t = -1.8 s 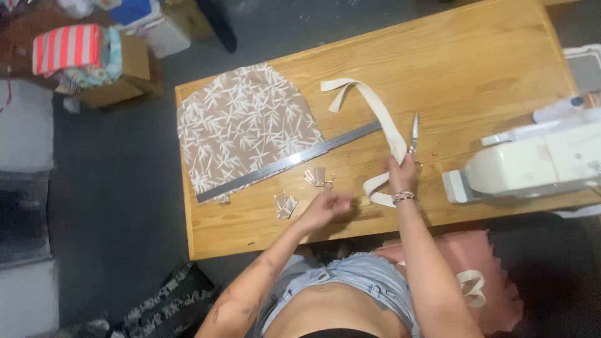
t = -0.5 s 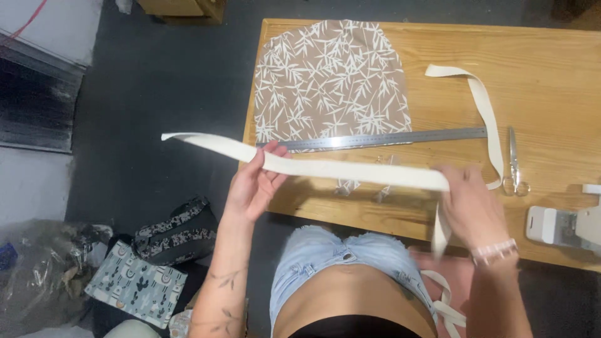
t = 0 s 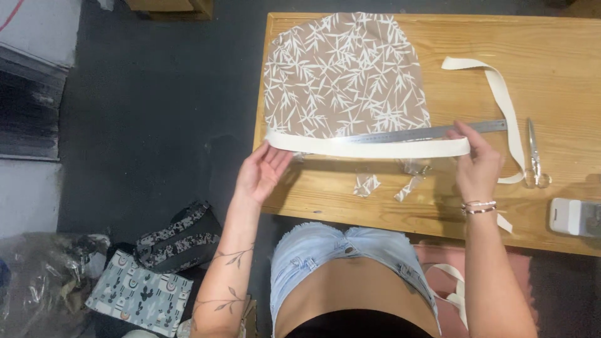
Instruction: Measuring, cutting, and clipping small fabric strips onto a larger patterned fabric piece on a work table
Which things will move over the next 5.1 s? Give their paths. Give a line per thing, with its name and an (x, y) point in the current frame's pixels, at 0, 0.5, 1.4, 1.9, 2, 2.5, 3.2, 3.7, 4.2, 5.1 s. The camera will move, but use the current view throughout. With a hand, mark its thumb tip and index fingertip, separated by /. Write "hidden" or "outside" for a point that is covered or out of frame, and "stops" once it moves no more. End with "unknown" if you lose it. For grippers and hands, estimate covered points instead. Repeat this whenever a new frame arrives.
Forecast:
cream webbing strap: (376, 150) (346, 227) (347, 238) (350, 238) (350, 234) (355, 238) (367, 261) (357, 233) stops
left hand: (269, 143)/(276, 138) (320, 192)/(320, 190) (314, 177)/(317, 168) (313, 181)/(318, 171) (313, 181)/(318, 172) (317, 188)/(299, 171) (286, 226)/(288, 236) (320, 173)/(313, 169) (319, 171)/(312, 166) (316, 166)/(309, 168)
right hand: (455, 135)/(455, 123) (395, 178)/(383, 174) (411, 161)/(415, 158) (394, 165)/(401, 163) (394, 164)/(398, 165) (402, 169)/(406, 170) (455, 232)/(454, 231) (385, 162)/(393, 158) (393, 162)/(398, 160) (396, 165)/(405, 162)

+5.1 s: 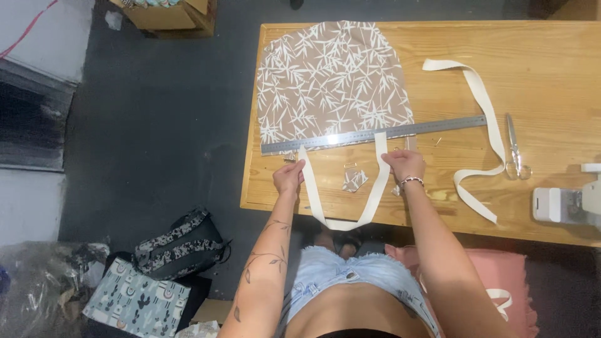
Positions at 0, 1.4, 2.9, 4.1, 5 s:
left hand: (306, 160)/(300, 163) (306, 161)/(303, 152) (307, 177)/(304, 164) stops

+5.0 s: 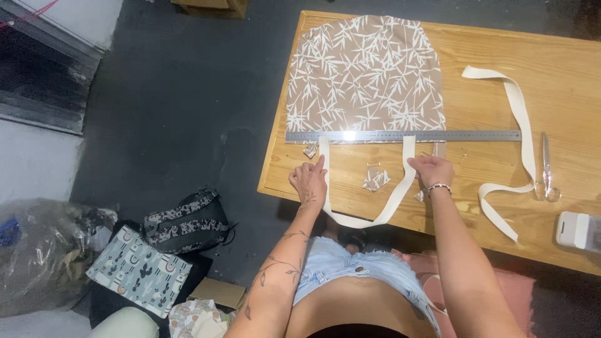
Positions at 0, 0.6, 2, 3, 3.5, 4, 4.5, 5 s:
cream webbing strap: (357, 223) (353, 223) (351, 221) (354, 224) (354, 223) (372, 210) (498, 207) (488, 194)
left hand: (326, 170)/(323, 158) (327, 172)/(325, 159) (326, 172)/(325, 159) (327, 173)/(324, 159) (326, 174)/(322, 157) (387, 196)/(384, 176) (309, 173)/(310, 165) (311, 155)/(311, 151)
right hand: (408, 161)/(417, 161) (408, 162)/(416, 161) (404, 160)/(411, 162) (404, 162)/(413, 164) (406, 163)/(414, 162) (387, 188)/(384, 183) (530, 165)/(534, 162) (331, 166)/(335, 152)

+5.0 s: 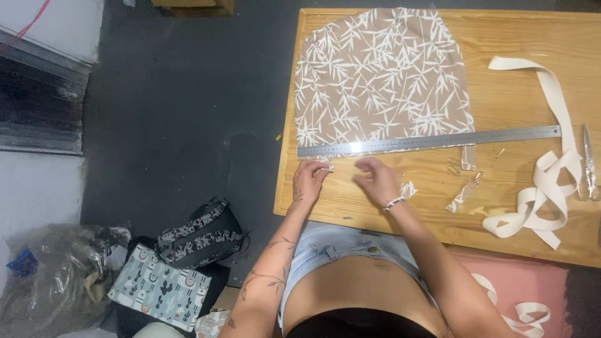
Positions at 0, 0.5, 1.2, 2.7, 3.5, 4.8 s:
left hand: (328, 171)/(327, 166) (335, 168)/(328, 163) (321, 167)/(316, 163) (327, 160)/(327, 155) (327, 158)/(327, 155) (325, 156)/(322, 154)
right hand: (352, 182)/(355, 166) (332, 170)/(336, 159) (337, 159)/(345, 156) (336, 160)/(344, 157) stops

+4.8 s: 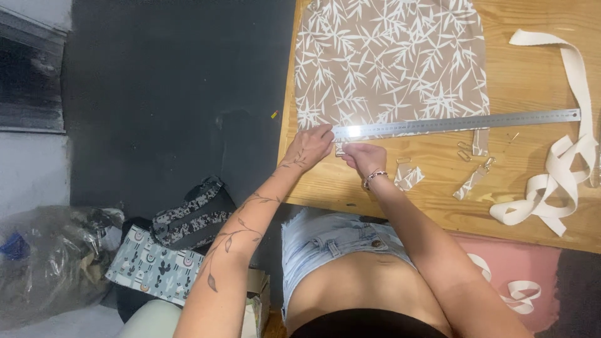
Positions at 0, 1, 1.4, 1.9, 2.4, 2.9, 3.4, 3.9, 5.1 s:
small patterned fabric tab with metal ring: (341, 148) (341, 149) (341, 150) (339, 147) (341, 149) (356, 147) (518, 116) (518, 113) (509, 113)
left hand: (331, 141)/(327, 139) (324, 140)/(326, 137) (322, 139)/(324, 137) (328, 145)/(326, 138) (330, 144)/(333, 136) (334, 139)/(337, 128) (335, 135)/(340, 123) (335, 131)/(339, 120) (300, 131)/(294, 125)
right hand: (342, 149)/(348, 146) (343, 148)/(348, 145) (343, 149)/(348, 145) (341, 146)/(348, 144) (342, 148)/(348, 145) (359, 148)/(366, 139) (520, 119)/(518, 120) (519, 114)/(518, 115) (510, 114)/(510, 117)

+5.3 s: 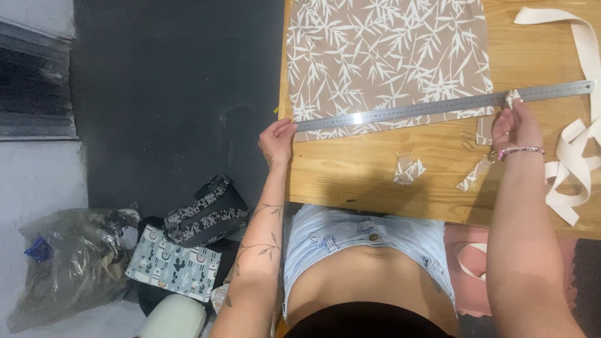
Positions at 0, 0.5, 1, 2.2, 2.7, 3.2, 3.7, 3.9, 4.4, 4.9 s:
long steel ruler: (441, 106) (441, 106) (449, 108) (437, 94) (416, 105) stops
small patterned fabric tab with metal ring: (512, 98) (511, 100) (520, 101) (367, 140) (334, 142) stops
left hand: (296, 125)/(290, 120) (299, 125)/(287, 117) (301, 126)/(290, 119) (312, 133)/(311, 127) (319, 135)/(316, 139) (322, 132)/(319, 139) (324, 137)/(321, 142) (320, 137)/(320, 142) (320, 135)/(320, 135) (313, 131)/(316, 129)
right hand: (514, 97)/(514, 102) (510, 100)/(509, 107) (522, 102)/(516, 112) (369, 139)/(372, 138) (334, 144)/(340, 140) (339, 140)/(344, 139) stops

